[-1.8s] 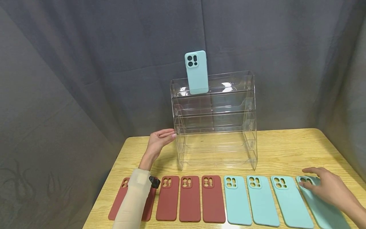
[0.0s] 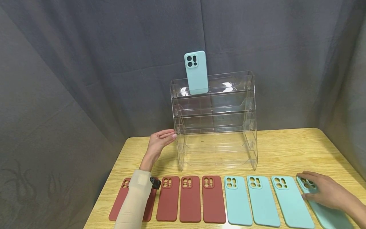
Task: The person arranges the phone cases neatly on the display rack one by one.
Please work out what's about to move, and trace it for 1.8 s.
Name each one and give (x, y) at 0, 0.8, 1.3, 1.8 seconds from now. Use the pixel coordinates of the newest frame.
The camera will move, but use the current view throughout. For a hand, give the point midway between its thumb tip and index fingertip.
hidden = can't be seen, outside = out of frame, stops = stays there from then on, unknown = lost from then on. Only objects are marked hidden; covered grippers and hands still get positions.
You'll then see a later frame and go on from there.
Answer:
light teal phone case: (324, 202) (326, 203) (318, 193) (296, 172)
right hand: (293, 181) (296, 179) (289, 170) (273, 154)

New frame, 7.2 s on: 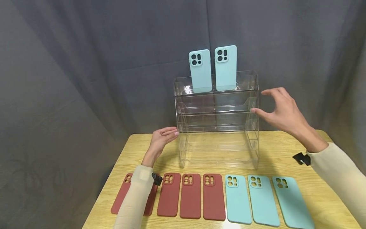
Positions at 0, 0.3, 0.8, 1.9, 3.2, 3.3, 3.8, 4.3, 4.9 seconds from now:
light teal phone case: (293, 202) (293, 202) (293, 202) (294, 203) (295, 202) (296, 202) (288, 185) (269, 166) (243, 130)
right hand: (253, 103) (261, 124) (264, 154) (270, 182) (270, 181) (270, 180) (265, 164) (250, 145) (231, 113)

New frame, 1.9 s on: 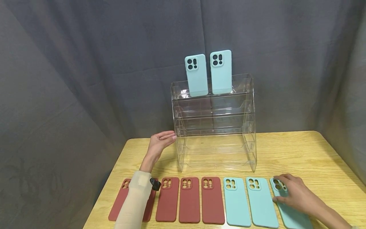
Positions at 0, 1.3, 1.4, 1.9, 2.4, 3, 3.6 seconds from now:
light teal phone case: (291, 204) (292, 203) (293, 203) (285, 186) (265, 168) (239, 132) (214, 97)
right hand: (268, 184) (267, 182) (268, 181) (261, 166) (246, 147) (227, 115) (208, 85)

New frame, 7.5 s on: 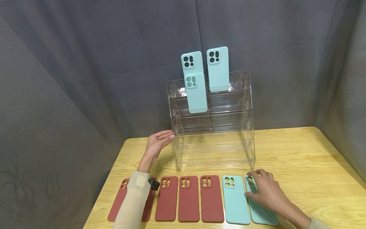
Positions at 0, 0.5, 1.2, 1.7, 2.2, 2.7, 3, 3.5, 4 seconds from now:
light teal phone case: (261, 200) (261, 199) (263, 198) (265, 198) (262, 197) (247, 178) (239, 163) (234, 118) (224, 85)
right hand: (242, 179) (243, 181) (244, 179) (245, 178) (240, 175) (229, 158) (225, 143) (221, 104) (215, 75)

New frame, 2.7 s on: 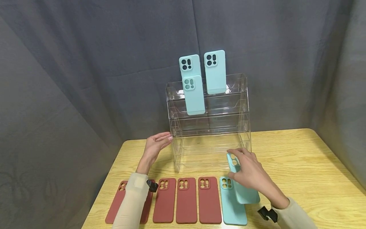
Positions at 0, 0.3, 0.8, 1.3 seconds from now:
light teal phone case: (244, 179) (236, 163) (231, 119) (221, 87)
right hand: (226, 159) (222, 145) (219, 106) (212, 77)

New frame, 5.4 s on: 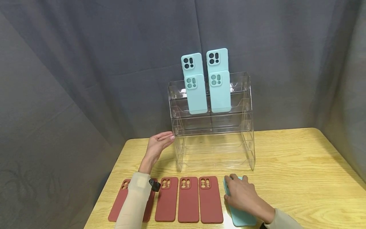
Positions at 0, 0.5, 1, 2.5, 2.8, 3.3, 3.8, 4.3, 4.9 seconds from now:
light teal phone case: (240, 201) (235, 187) (220, 153) (199, 110) (199, 111) (199, 113) stops
right hand: (223, 184) (218, 166) (207, 135) (189, 102) (189, 104) (189, 106) (191, 118) (194, 156) (200, 183)

